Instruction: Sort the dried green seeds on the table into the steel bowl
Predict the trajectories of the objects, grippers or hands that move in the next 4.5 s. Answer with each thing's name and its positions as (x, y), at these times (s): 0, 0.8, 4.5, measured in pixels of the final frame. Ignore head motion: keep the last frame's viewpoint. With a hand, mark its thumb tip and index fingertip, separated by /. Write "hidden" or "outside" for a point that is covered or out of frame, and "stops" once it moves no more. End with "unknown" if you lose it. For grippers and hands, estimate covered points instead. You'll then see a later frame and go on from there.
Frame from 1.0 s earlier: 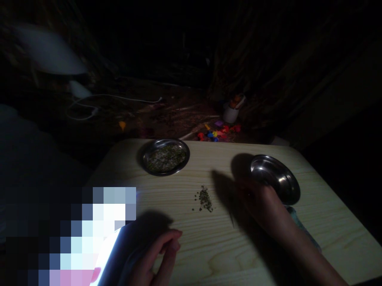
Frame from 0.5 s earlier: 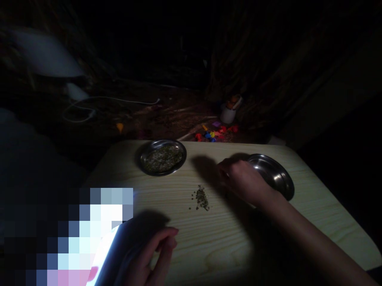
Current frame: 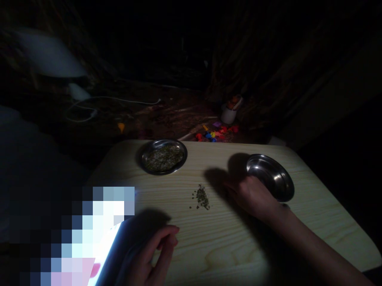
clear plastic scraper: (227, 195) (228, 205) hidden
right hand: (228, 187)/(225, 191) (234, 201)/(224, 201) (211, 186)/(207, 192)

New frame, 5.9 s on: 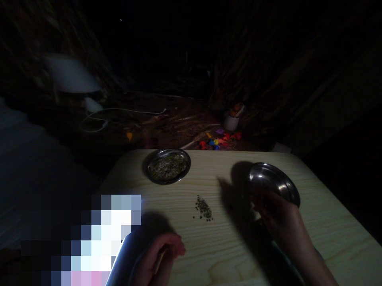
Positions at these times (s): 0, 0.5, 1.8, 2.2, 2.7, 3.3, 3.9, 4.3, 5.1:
clear plastic scraper: (217, 200) (240, 209) (240, 213) (240, 214) (239, 215) (239, 219) (240, 219) (242, 220) (252, 220)
right hand: (255, 199)/(251, 191) (259, 222)/(251, 212) (254, 215)/(248, 208) (253, 214)/(248, 208) (252, 213)/(246, 208) (252, 213)/(246, 210) (249, 213)/(243, 212) (250, 212)/(248, 221) (258, 211)/(253, 215)

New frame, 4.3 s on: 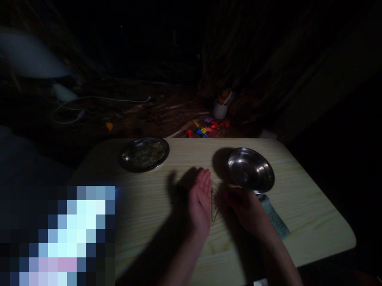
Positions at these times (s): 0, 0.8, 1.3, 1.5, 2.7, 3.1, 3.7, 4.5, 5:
clear plastic scraper: (219, 203) (226, 203) (244, 192) (254, 184) (264, 172) (266, 176) (213, 202) (216, 204) (217, 206)
deep steel bowl: (251, 170) (251, 170) (251, 170) (251, 170) (250, 170) (243, 174) stops
left hand: (197, 179)/(204, 171) (199, 178)/(209, 167) (227, 163)/(230, 156) (243, 157)/(244, 151) (233, 163)/(233, 157) (223, 169)/(220, 153) (174, 220)/(179, 211) (203, 224)/(208, 194) (204, 223)/(211, 196)
right hand: (226, 196)/(225, 204) (230, 194)/(228, 199) (253, 185)/(249, 191) (260, 180)/(257, 184) (268, 171)/(263, 172) (267, 171)/(262, 170) (229, 208)/(223, 204) (230, 209)/(224, 214) (228, 208)/(220, 208)

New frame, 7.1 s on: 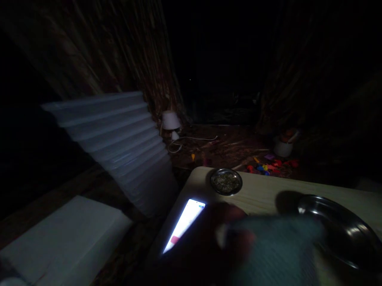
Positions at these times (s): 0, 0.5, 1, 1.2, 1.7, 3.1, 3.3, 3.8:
clear plastic scraper: hidden hidden (320, 261) (294, 243) (265, 225) (256, 217) (256, 215) (254, 219)

